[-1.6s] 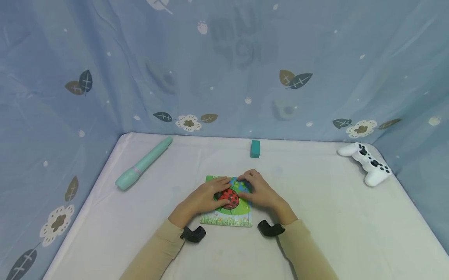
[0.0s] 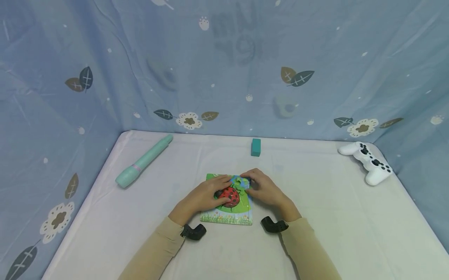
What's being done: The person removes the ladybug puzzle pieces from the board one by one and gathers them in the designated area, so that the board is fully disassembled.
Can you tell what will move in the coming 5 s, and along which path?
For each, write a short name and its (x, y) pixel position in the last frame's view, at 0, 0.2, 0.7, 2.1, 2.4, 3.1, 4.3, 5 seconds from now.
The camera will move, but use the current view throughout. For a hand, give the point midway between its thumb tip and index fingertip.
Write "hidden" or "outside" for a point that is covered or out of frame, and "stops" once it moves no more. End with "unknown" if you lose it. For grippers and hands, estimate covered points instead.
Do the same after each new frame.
blue and green corner puzzle piece: (242, 184) (245, 181) (262, 176) (321, 185) stops
right hand: (244, 184) (248, 182) (265, 176) (325, 184) (324, 185) (323, 178) (240, 179) (233, 185)

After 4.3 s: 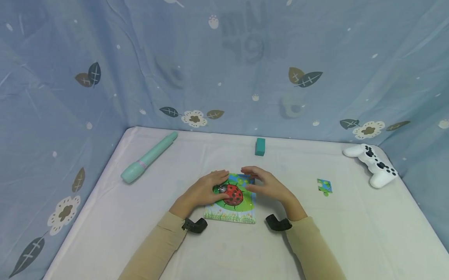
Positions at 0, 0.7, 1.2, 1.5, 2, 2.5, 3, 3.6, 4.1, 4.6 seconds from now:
blue, green and red edge puzzle piece: (233, 181) (233, 182) (233, 182) (233, 181) (232, 182) (234, 181) (248, 174) (290, 177) (302, 180) (300, 180)
right hand: (245, 178) (237, 184) (236, 184) (236, 184) (236, 184) (238, 182) (253, 175) (296, 181) (309, 183) (308, 182)

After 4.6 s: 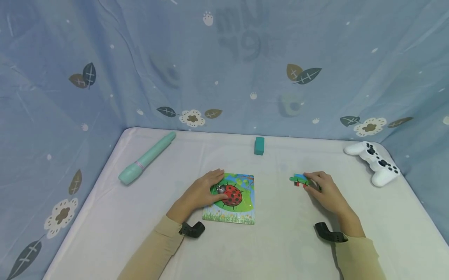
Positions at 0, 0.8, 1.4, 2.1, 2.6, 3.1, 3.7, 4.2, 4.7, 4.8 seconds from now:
right hand: (308, 182) (305, 179) (271, 184) (226, 184) (221, 189) (221, 185) (222, 181) stops

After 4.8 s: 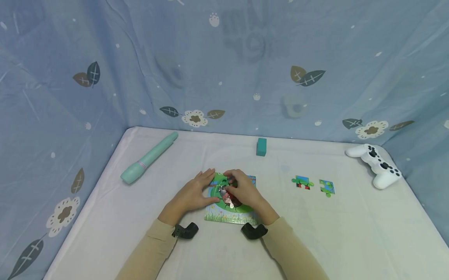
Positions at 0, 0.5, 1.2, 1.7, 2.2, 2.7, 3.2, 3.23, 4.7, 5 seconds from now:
green corner puzzle piece with ladybug head: (221, 182) (221, 181) (237, 171) (265, 174) (278, 178) stops
right hand: (225, 182) (225, 182) (242, 171) (271, 173) (285, 176) (285, 177) (282, 174) (281, 175) (244, 199) (243, 199)

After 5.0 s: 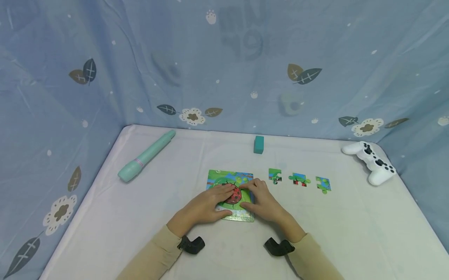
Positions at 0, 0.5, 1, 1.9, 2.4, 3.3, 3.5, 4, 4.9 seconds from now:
red and light green edge puzzle piece: (243, 195) (242, 195) (243, 194) (248, 191) (277, 192) (325, 204) stops
right hand: (240, 197) (240, 198) (244, 197) (251, 192) (281, 193) (330, 205) (331, 205) (332, 205) (325, 200)

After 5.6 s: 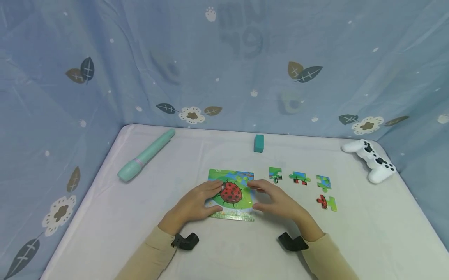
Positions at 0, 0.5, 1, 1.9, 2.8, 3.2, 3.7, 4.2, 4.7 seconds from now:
red black-spotted puzzle piece: (230, 193) (230, 193) (230, 192) (230, 192) (231, 190) (233, 186) (273, 191) (304, 200) (303, 199)
right hand: (252, 196) (232, 192) (229, 193) (229, 191) (231, 190) (239, 185) (276, 190) (308, 200) (307, 200)

